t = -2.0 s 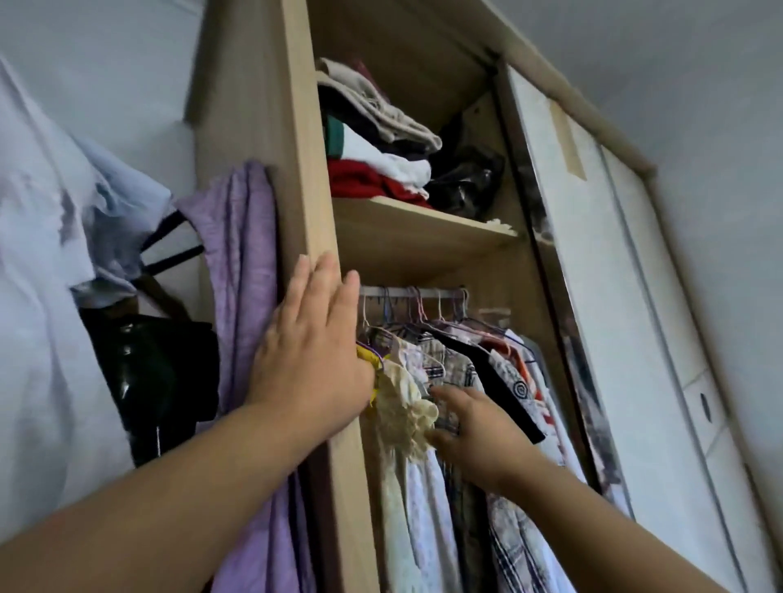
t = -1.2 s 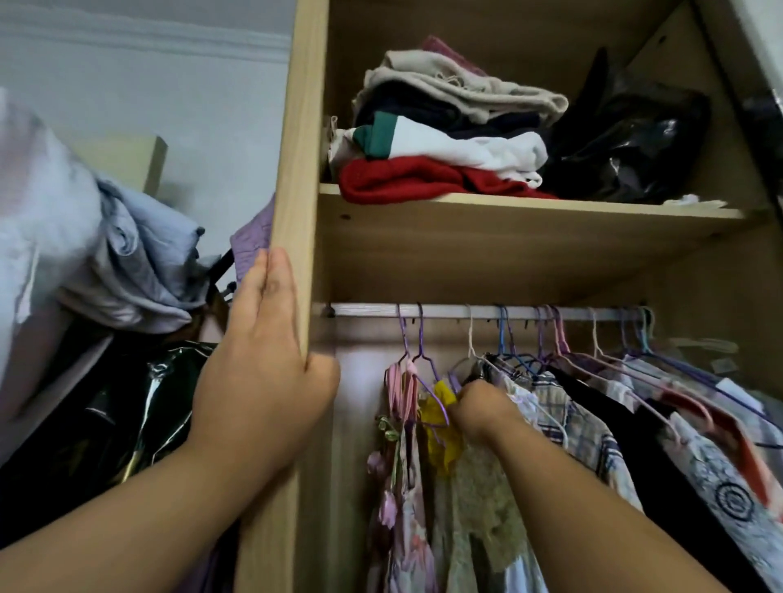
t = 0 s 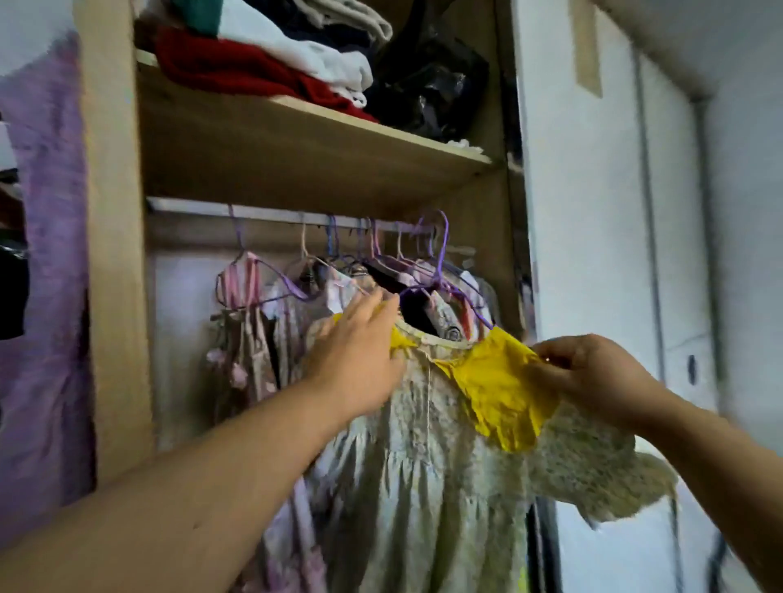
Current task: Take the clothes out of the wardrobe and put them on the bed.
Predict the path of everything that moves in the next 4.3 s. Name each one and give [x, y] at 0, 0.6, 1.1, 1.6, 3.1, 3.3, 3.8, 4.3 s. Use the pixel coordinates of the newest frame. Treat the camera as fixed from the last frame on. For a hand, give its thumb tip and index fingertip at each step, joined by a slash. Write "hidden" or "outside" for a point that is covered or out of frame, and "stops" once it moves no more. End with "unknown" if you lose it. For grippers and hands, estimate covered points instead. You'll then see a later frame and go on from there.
cream dress with yellow collar: [440, 465] outside hidden hidden hidden hidden hidden hidden
left hand: [397, 347]/[391, 286] outside unknown

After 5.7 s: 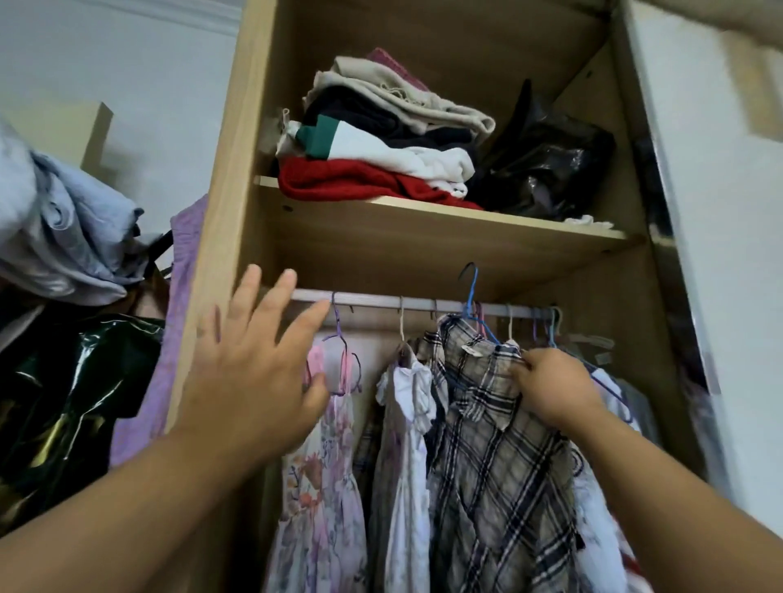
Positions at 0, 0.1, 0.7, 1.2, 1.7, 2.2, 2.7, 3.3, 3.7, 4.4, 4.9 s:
plaid shirt: [495, 477] [515, 499] outside hidden hidden hidden hidden hidden hidden hidden hidden
left hand: [316, 377]/[311, 305] [367, 403]/[368, 332] [545, 496]/[533, 464] unknown
right hand: [512, 363]/[524, 382] [534, 375]/[549, 395] outside unknown

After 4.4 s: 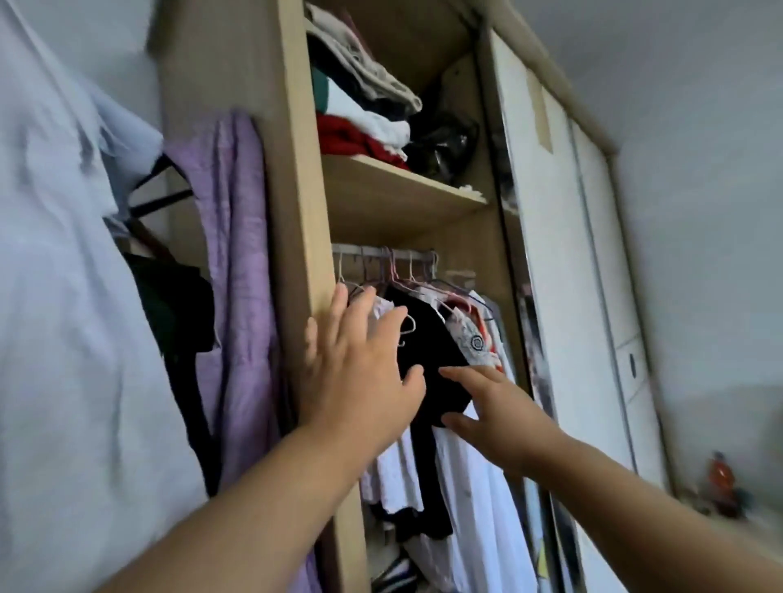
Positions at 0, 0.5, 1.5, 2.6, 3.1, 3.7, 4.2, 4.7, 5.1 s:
pink floral dress: hidden [338, 405] [324, 363] [616, 537] outside hidden hidden hidden hidden
left hand: [416, 363]/[402, 297] [330, 284]/[296, 203] [340, 289]/[301, 207] [517, 416]/[504, 381] outside unknown
right hand: [439, 412]/[435, 361] [342, 319]/[342, 299] [318, 287]/[311, 298] [620, 435]/[606, 434] outside unknown

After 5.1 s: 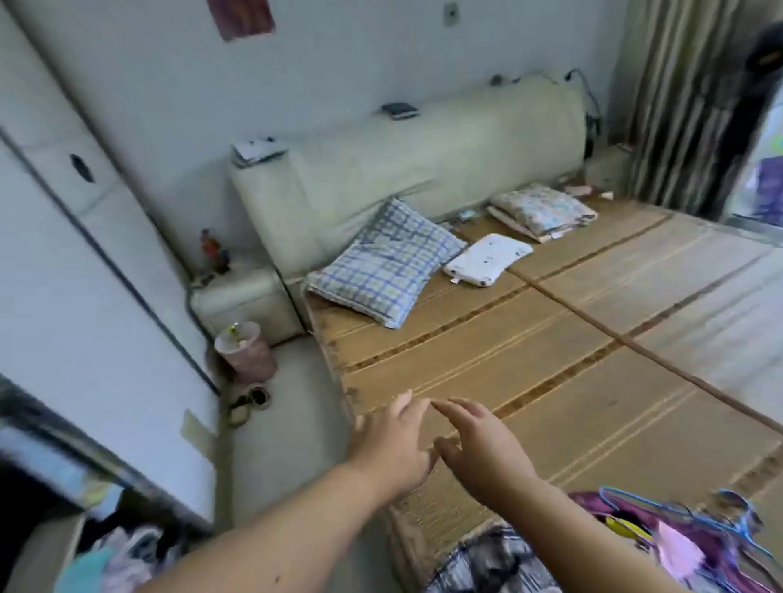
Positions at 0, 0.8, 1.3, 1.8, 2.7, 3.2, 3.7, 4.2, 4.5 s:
right hand: [434, 436]/[429, 393] outside unknown

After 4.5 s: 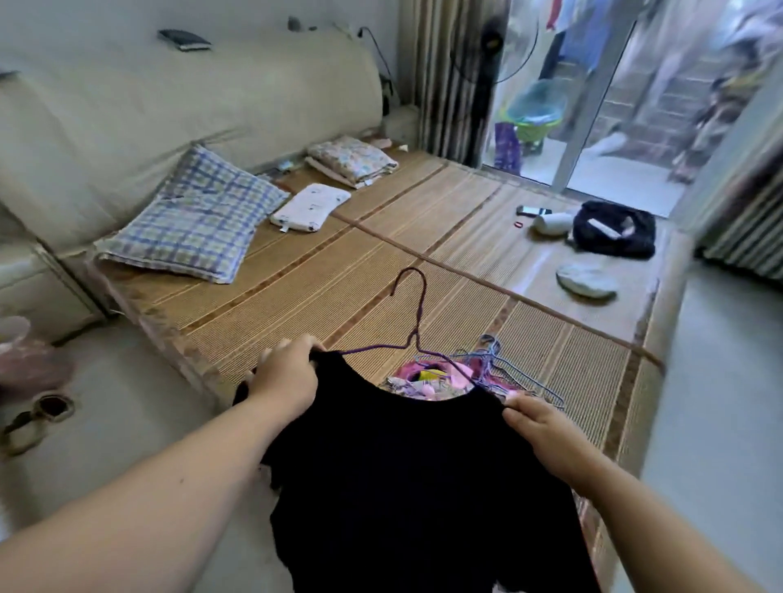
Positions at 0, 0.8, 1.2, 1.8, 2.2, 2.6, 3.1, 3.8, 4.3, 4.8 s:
black T-shirt: [410, 495] [448, 481] [512, 527] stops
left hand: [307, 355]/[322, 349] [427, 351]/[428, 339] [397, 393]/[387, 373] outside unknown
right hand: [500, 413]/[495, 425] [533, 401]/[532, 403] [451, 389]/[452, 369] outside unknown

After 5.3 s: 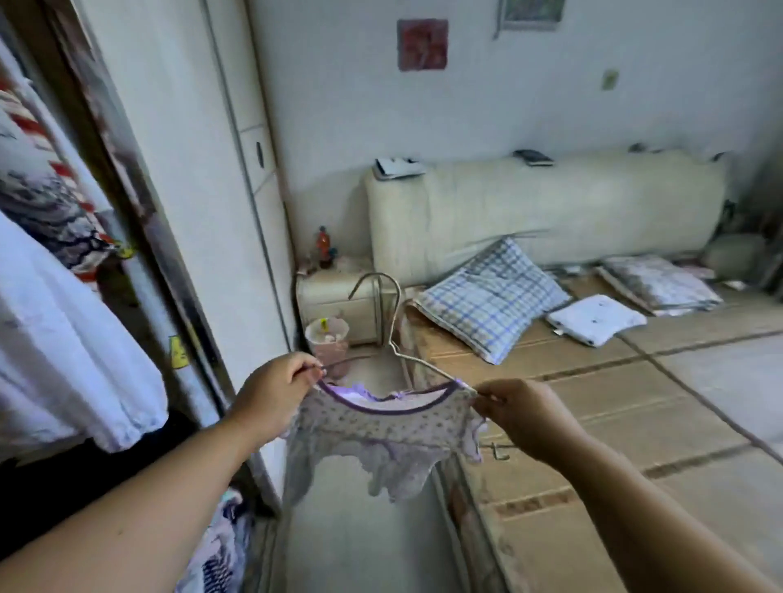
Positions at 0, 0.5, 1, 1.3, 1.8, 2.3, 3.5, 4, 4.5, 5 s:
white dress with purple trim: [379, 440] outside outside outside outside hidden hidden hidden hidden hidden
white button-up jacket: [67, 361] [67, 361] [67, 361] [67, 361] [67, 361] [67, 361] outside outside outside outside
left hand: [319, 370]/[323, 376] [688, 580]/[692, 590] outside outside outside/[735, 546] [353, 400]/[342, 342] unknown
right hand: [472, 403]/[476, 415] outside outside outside outside/[765, 570] [361, 392]/[345, 351] outside outside outside outside/[38, 42]

